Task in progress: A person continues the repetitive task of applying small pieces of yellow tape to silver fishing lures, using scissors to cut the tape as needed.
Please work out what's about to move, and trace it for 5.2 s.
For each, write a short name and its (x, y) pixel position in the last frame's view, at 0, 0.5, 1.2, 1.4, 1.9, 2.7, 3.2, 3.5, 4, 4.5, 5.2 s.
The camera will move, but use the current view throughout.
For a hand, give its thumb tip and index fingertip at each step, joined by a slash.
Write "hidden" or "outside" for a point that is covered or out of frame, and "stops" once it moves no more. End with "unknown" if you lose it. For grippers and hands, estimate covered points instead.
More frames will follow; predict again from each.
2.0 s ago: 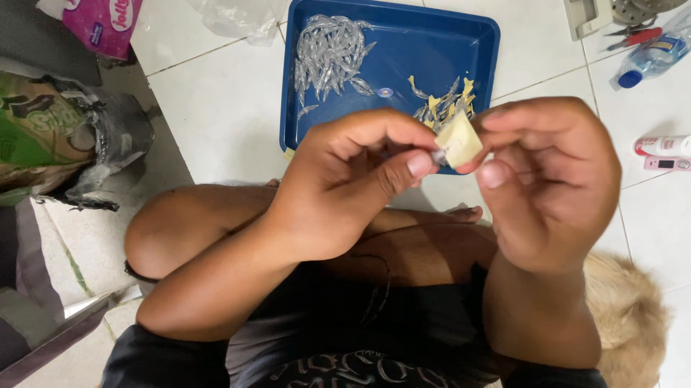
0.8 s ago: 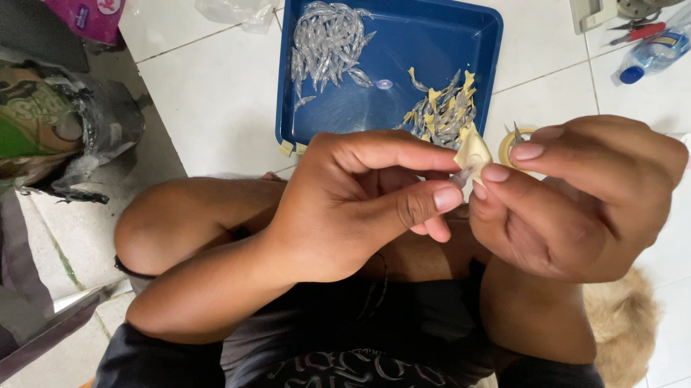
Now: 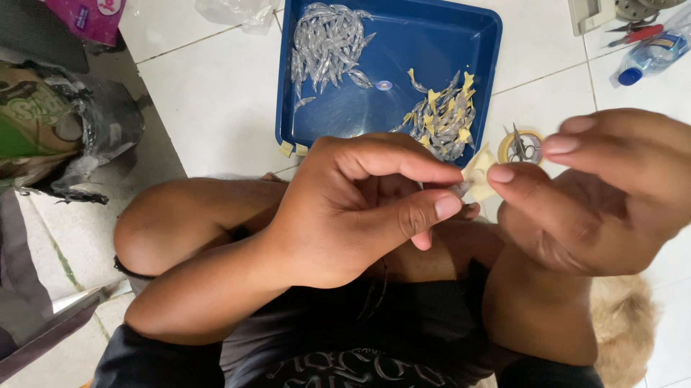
silver fishing lure: (459, 189) (460, 192) (462, 184) (458, 177) (452, 180) (447, 162) (439, 155) (434, 170) (428, 169) (424, 169) (434, 177)
piece of yellow tape: (480, 175) (487, 171) (485, 172) (481, 164) (475, 165) (472, 144) (462, 138) (456, 162) (463, 157) (462, 157) (470, 161)
left hand: (454, 208)/(464, 179) (459, 212)/(469, 180) (459, 190)/(471, 164) (452, 181)/(466, 160) (446, 184)/(465, 169) (443, 168)/(459, 150) (438, 160)/(446, 152) (439, 176)/(459, 162) (430, 172)/(446, 163) (428, 173)/(440, 159) (429, 180)/(446, 164)
right hand: (506, 164)/(496, 176) (509, 192)/(496, 182) (501, 155)/(502, 158) (502, 151)/(494, 153) (509, 158)/(485, 161) (467, 154)/(474, 136) (490, 138)/(475, 96) (470, 150)/(449, 155) (495, 171)/(450, 163) (483, 160)/(465, 168) (492, 189)/(473, 181)

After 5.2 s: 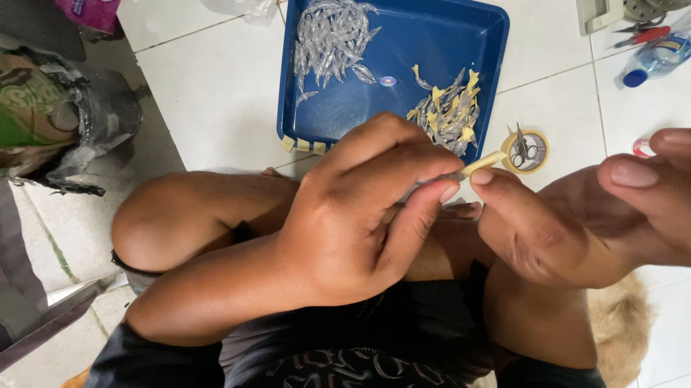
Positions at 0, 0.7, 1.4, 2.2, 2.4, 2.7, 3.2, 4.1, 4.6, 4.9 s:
silver fishing lure: (445, 178) (434, 174) (454, 197) (434, 135) (432, 131) (419, 108) (429, 116) hidden hidden hidden
piece of yellow tape: (483, 163) (474, 165) (495, 193) (469, 121) (476, 111) (446, 96) (441, 103) hidden hidden hidden
silver fishing lure: (307, 96) (307, 96) (307, 96) (307, 96) (307, 96) (307, 96) (307, 96) hidden hidden (341, 58)
left hand: (442, 181)/(459, 165) (443, 175)/(453, 166) (438, 191)/(464, 181) (437, 132)/(451, 126) (440, 129)/(449, 122) (422, 112)/(429, 101) (430, 122)/(433, 111) (304, 91)/(307, 82) (312, 100)/(316, 84) (340, 60)/(352, 64)
right hand: (502, 191)/(483, 183) (492, 189)/(473, 190) (473, 207)/(474, 165) (514, 111)/(471, 64) (458, 110)/(451, 111) (524, 81)/(472, 38) (449, 104)/(451, 106) (350, 149)/(351, 150) (362, 144)/(354, 150) (358, 150)/(351, 155)

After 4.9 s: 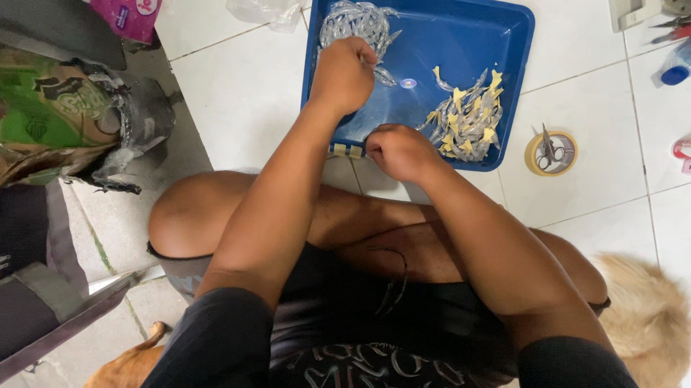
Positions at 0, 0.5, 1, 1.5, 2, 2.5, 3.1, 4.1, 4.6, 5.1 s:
silver fishing lure: (364, 60) (368, 35) (432, 85) (435, 99) (505, 84) (523, 136) (533, 175) (526, 184) (528, 188) (538, 177)
piece of yellow tape: (369, 152) (401, 120) (482, 86) (489, 98) (561, 113) (567, 149) (596, 167) (580, 172) (589, 179) (584, 180)
left hand: (363, 63)/(375, 66) (354, 50)/(383, 12) (485, 119)/(472, 81) (479, 95)/(482, 101) (484, 108)/(507, 62) (525, 158)/(535, 113) (553, 188)/(536, 155) (557, 186)/(537, 158) (558, 189)/(538, 165) (558, 184)/(543, 165)
right hand: (379, 151)/(372, 156) (387, 126)/(403, 123) (507, 88)/(497, 81) (481, 100)/(506, 96) (572, 103)/(601, 86) (572, 137)/(603, 137) (589, 165)/(627, 162) (566, 154)/(604, 165) (578, 166)/(611, 178) (576, 167)/(607, 179)

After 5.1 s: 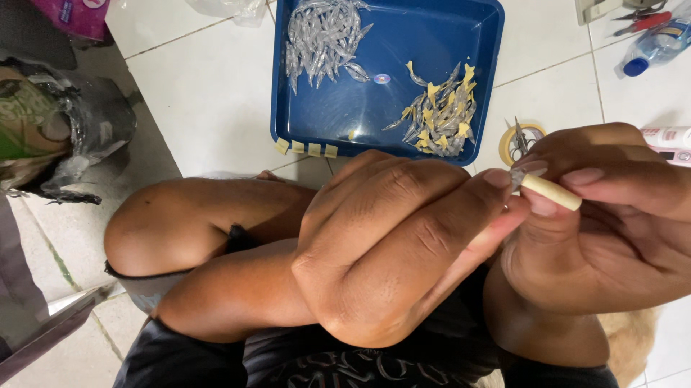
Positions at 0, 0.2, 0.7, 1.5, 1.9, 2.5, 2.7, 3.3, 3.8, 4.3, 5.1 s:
silver fishing lure: (501, 196) (502, 196) (517, 202) (520, 199) (518, 196) (515, 193) (511, 189) (514, 190) (513, 197) (500, 183) (475, 165)
piece of yellow tape: (550, 191) (550, 191) (567, 196) (541, 178) (531, 173) (535, 170) (528, 165) (529, 162) (530, 170) (517, 157) (498, 151)
left hand: (523, 201)/(507, 181) (528, 203)/(509, 181) (538, 230)/(517, 208) (511, 202)/(527, 194) (517, 208)/(525, 193) (520, 220)/(522, 202) (522, 213)/(525, 198) (521, 210)/(524, 202) (521, 219)/(517, 216) (507, 206)/(507, 201) (481, 200)/(461, 199)
right hand: (542, 176)/(573, 185) (546, 182)/(575, 186) (553, 181)/(581, 155) (545, 195)/(555, 193) (569, 198)/(559, 179) (557, 184)/(558, 177) (543, 181)/(560, 168) (552, 166)/(563, 161) (543, 175)/(561, 182) (552, 150)/(552, 163) (621, 189)/(604, 151)

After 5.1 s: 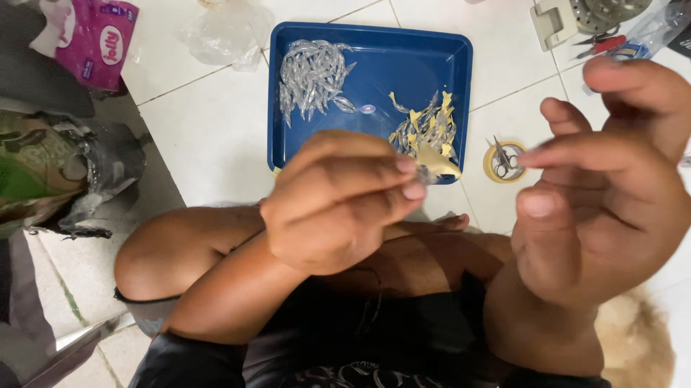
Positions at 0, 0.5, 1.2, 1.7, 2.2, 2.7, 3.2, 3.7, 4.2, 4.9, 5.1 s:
silver fishing lure: (421, 174) (430, 173) (439, 177) (422, 186) (446, 200) (444, 213) (445, 224) (449, 229) (442, 231) (437, 235) (437, 234)
piece of yellow tape: (437, 162) (455, 174) (463, 178) (458, 167) (467, 198) (458, 212) (461, 217) (468, 223) (457, 229) (449, 237) (447, 238)
left hand: (429, 202)/(413, 203) (426, 187)/(420, 174) (418, 183)/(438, 179) (427, 197)/(440, 199) (417, 189)/(448, 205) (420, 212)/(436, 215) (440, 238)/(425, 241) (439, 247)/(430, 256) (424, 243)/(421, 254) (417, 242)/(427, 241) (410, 238)/(427, 237)
right hand: (532, 184)/(528, 157) (471, 173)/(484, 162) (504, 173)/(487, 172) (511, 171)/(506, 162) (474, 194)/(465, 180) (484, 202)/(472, 194) (489, 205)/(483, 197) (499, 218)/(494, 204) (497, 231)/(473, 232) (489, 186)/(467, 252) (487, 208)/(470, 252)

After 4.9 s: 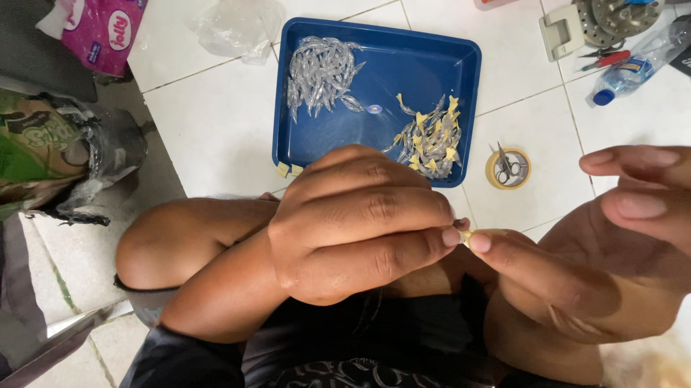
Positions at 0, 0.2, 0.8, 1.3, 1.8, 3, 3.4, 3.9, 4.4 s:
silver fishing lure: (456, 234) (455, 233) (453, 231) (437, 199) (456, 220) (457, 132) (445, 137) hidden hidden
piece of yellow tape: (468, 237) (465, 237) (462, 241) (470, 208) (472, 214) (478, 110) (456, 119) hidden hidden
left hand: (442, 239)/(448, 239) (436, 235)/(448, 236) (418, 208)/(449, 230) (394, 183)/(426, 199) (448, 236)/(439, 243) (452, 147)/(439, 122) (323, 90)/(319, 82) (293, 109)/(306, 108) (299, 116)/(305, 118)
right hand: (506, 188)/(482, 252) (503, 210)/(485, 253) (494, 247)/(482, 264) (467, 240)/(453, 246) (478, 210)/(479, 203) (482, 108)/(471, 119) (465, 140)/(448, 143) (330, 171)/(328, 163) (340, 177)/(330, 180)

